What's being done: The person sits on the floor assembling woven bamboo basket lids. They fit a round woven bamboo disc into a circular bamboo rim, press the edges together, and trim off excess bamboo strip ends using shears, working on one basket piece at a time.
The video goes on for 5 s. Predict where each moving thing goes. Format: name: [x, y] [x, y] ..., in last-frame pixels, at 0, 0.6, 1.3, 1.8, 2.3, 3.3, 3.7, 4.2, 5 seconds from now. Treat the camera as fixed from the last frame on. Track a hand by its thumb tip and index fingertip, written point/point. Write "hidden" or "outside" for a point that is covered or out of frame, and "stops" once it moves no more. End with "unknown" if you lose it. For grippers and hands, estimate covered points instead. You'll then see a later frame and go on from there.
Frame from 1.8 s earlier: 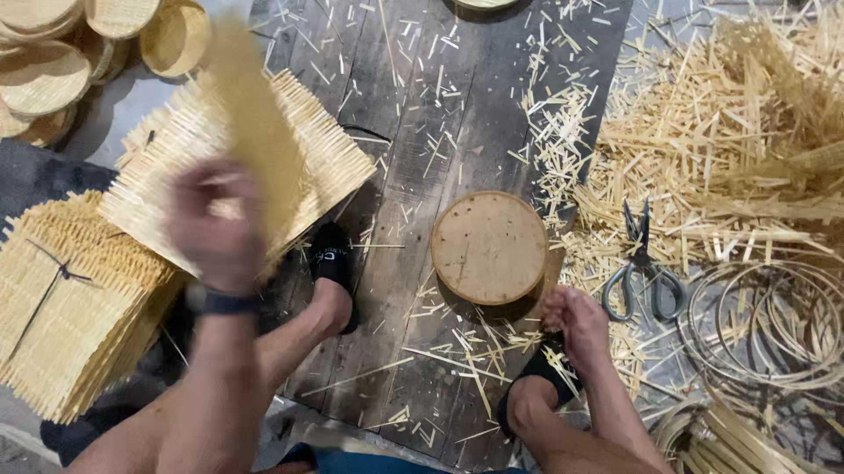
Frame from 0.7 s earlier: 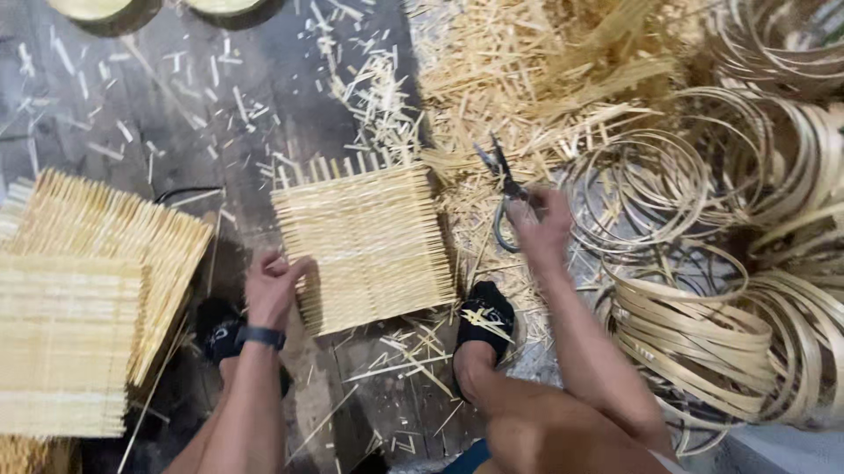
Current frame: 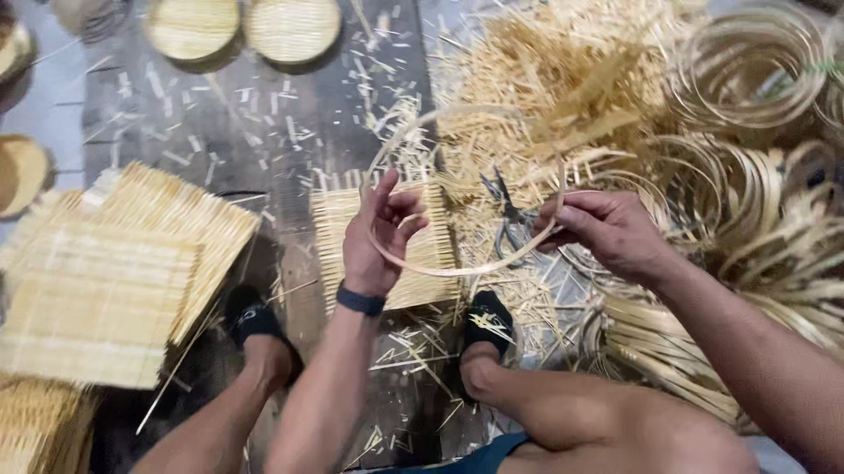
bamboo rim hoop: [464, 190] [361, 224] [418, 352] [434, 298] [404, 248] [389, 247] [388, 245] [385, 250] [402, 247]
left hand: [363, 192]/[390, 181] [307, 206]/[327, 214] [343, 205]/[382, 266] [353, 221]/[378, 249] [332, 204]/[325, 232] [334, 243]/[331, 244] [338, 244]/[333, 246] [344, 245]/[338, 245] [390, 204]/[389, 196]
right hand: [564, 213]/[545, 219] [411, 294]/[402, 251] [381, 286]/[385, 273] [428, 227]/[433, 211] [460, 190]/[471, 221] [434, 227]/[438, 219] [431, 227]/[438, 218] [406, 262]/[415, 237] [377, 314]/[372, 270]

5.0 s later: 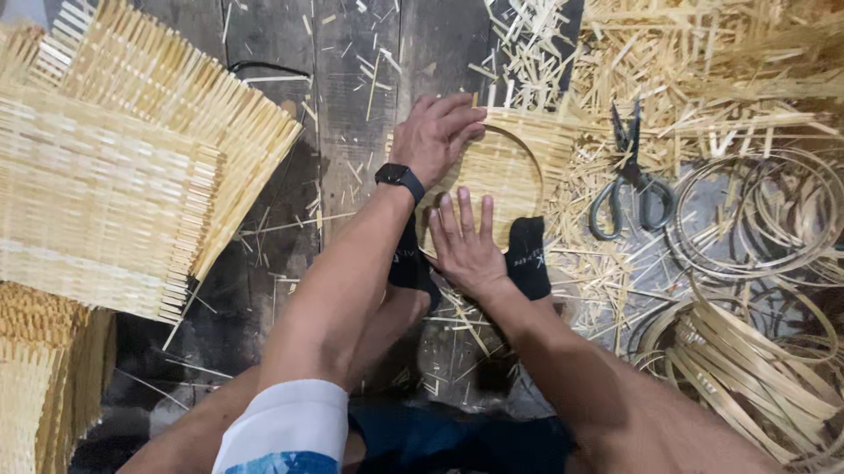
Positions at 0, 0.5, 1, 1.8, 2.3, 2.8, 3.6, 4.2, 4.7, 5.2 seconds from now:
woven bamboo mat: [483, 178] [484, 176] [488, 174] [469, 189] [475, 188] [465, 210] [476, 223] [492, 209] stops
bamboo rim hoop: [480, 188] [481, 185] [477, 182] [466, 190] [470, 186] [457, 202] [458, 216] [484, 206] stops
round wooden mold: hidden hidden hidden hidden hidden hidden [454, 219] [483, 208] stops
metal shears: [630, 172] [630, 172] [630, 172] [630, 172] [630, 172] [630, 172] [613, 212] [644, 244] [621, 232] [595, 222]
left hand: [480, 128]/[480, 114] [479, 125]/[478, 112] [470, 109]/[473, 103] [472, 100]/[456, 114] [445, 98]/[430, 110] [455, 131]/[443, 128] [465, 228]/[460, 181] [495, 240]/[473, 174] [466, 239]/[494, 183] [516, 245]/[473, 174]
right hand: [428, 255]/[434, 208] [429, 250]/[432, 209] [438, 245]/[432, 198] [511, 110]/[505, 126] [604, 118]/[589, 153] [735, 318]/[732, 311] [587, 245]/[610, 220] [592, 255]/[584, 260] [574, 240]/[578, 247] [574, 239]/[609, 219]

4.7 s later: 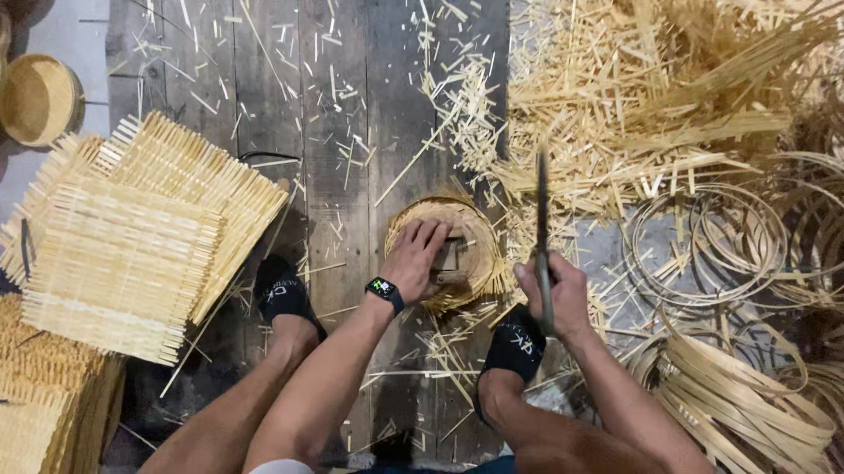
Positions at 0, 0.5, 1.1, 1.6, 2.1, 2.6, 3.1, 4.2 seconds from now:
metal shears: [542, 250] [537, 251] [531, 240] [523, 235] [510, 226] [517, 229] [519, 239] [502, 235]
left hand: [430, 277]/[446, 225] [475, 280]/[427, 218] [460, 292]/[458, 222] [484, 279]/[455, 223] [481, 293]/[478, 236] [470, 289]/[471, 251] [476, 276]/[437, 220] [463, 307]/[471, 242]
right hand: [512, 264]/[522, 273] [526, 271]/[557, 252] [538, 258]/[553, 255] [533, 253]/[557, 239] [536, 245]/[554, 226] [538, 255]/[554, 236] [540, 255]/[561, 237] [529, 246]/[547, 238]

